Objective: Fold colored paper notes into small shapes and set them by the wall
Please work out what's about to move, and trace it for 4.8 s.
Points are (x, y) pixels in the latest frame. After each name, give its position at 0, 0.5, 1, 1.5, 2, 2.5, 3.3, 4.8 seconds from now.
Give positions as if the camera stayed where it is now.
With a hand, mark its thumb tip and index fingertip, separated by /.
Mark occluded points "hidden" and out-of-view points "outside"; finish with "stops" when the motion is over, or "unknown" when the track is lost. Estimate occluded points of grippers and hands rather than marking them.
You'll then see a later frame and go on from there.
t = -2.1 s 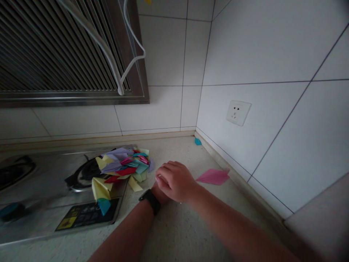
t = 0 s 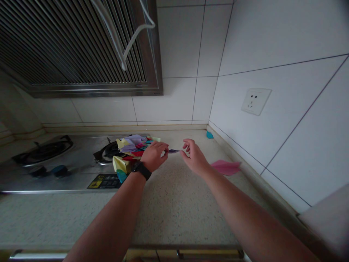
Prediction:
small purple folded paper: (173, 151) (176, 153) (176, 152) (176, 156) (177, 171) (177, 170) (177, 166) (177, 165)
left hand: (167, 153)/(168, 152) (171, 155)/(173, 147) (172, 155)/(174, 151) (173, 157)/(175, 156) (175, 168)/(173, 170) (174, 168)/(174, 170) (175, 167)/(174, 166) (176, 164)/(174, 165)
right hand: (182, 152)/(183, 141) (178, 155)/(177, 153) (180, 155)/(178, 152) (179, 158)/(178, 156) (179, 168)/(178, 168) (180, 168)/(179, 168) (180, 168)/(179, 168) (180, 165)/(178, 164)

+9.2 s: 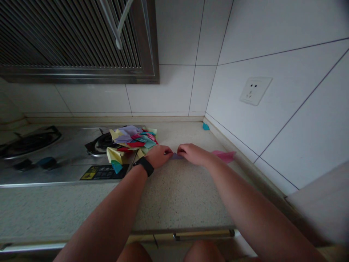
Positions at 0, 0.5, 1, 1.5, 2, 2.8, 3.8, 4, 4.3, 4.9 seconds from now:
small purple folded paper: (175, 156) (175, 157) (175, 157) (176, 145) (176, 143) (174, 143) (176, 144) (175, 143) stops
left hand: (173, 154)/(172, 155) (173, 156)/(172, 156) (173, 155)/(173, 156) (173, 144)/(172, 150) (173, 143)/(172, 148) (174, 146)/(175, 147) (175, 146)/(176, 145) (174, 147)/(175, 147) (174, 146)/(174, 147) (172, 146)/(171, 148)
right hand: (179, 154)/(178, 155) (179, 156)/(178, 156) (179, 156)/(178, 156) (177, 145)/(179, 137) (177, 142)/(178, 146) (177, 145)/(176, 147) (178, 148)/(179, 148) (177, 147)/(178, 148) (177, 147)/(179, 147) (176, 147)/(175, 144)

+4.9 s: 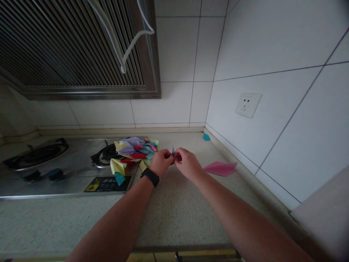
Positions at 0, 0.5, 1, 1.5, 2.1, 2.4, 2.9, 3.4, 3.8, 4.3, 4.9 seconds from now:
left hand: (172, 158)/(171, 160) (173, 155)/(172, 158) (173, 156)/(173, 151) (173, 157)/(174, 157) (175, 159)/(177, 159) (174, 158)/(177, 158) (172, 155)/(175, 153) (173, 156)/(175, 154) (174, 155)/(175, 155) (175, 155)/(175, 156) (172, 153)/(172, 154)

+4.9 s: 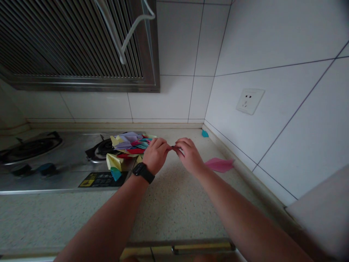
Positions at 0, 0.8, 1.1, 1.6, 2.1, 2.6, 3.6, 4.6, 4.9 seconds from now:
left hand: (171, 148)/(171, 149) (172, 150)/(172, 147) (171, 151)/(172, 151) (171, 151)/(170, 154) (171, 152)/(170, 156) (171, 155)/(171, 158) (172, 154)/(172, 151) (172, 153)/(172, 154) (173, 153)/(172, 155)
right hand: (176, 149)/(175, 148) (177, 150)/(176, 149) (176, 152)/(176, 150) (177, 152)/(175, 151) (176, 153)/(175, 155) (175, 155)/(176, 157) (178, 153)/(175, 151) (177, 154)/(175, 154) (177, 153)/(175, 155)

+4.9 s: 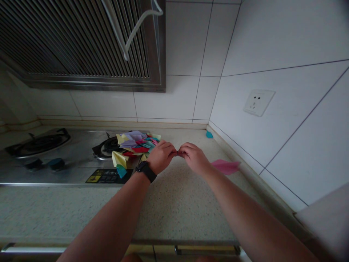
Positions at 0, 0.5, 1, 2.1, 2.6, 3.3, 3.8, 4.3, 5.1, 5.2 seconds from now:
left hand: (177, 153)/(176, 155) (173, 152)/(175, 150) (172, 151)/(176, 151) (172, 147)/(171, 147) (171, 150)/(170, 151) (173, 151)/(175, 150) (174, 154)/(177, 154) (176, 152)/(178, 153) (170, 148)/(172, 147) (170, 148)/(171, 143)
right hand: (181, 153)/(180, 155) (182, 152)/(181, 152) (182, 152)/(180, 150) (187, 149)/(185, 148) (188, 150)/(186, 150) (186, 152)/(184, 151) (181, 155)/(180, 153) (182, 153)/(180, 153) (185, 157)/(184, 157) (188, 155)/(185, 154)

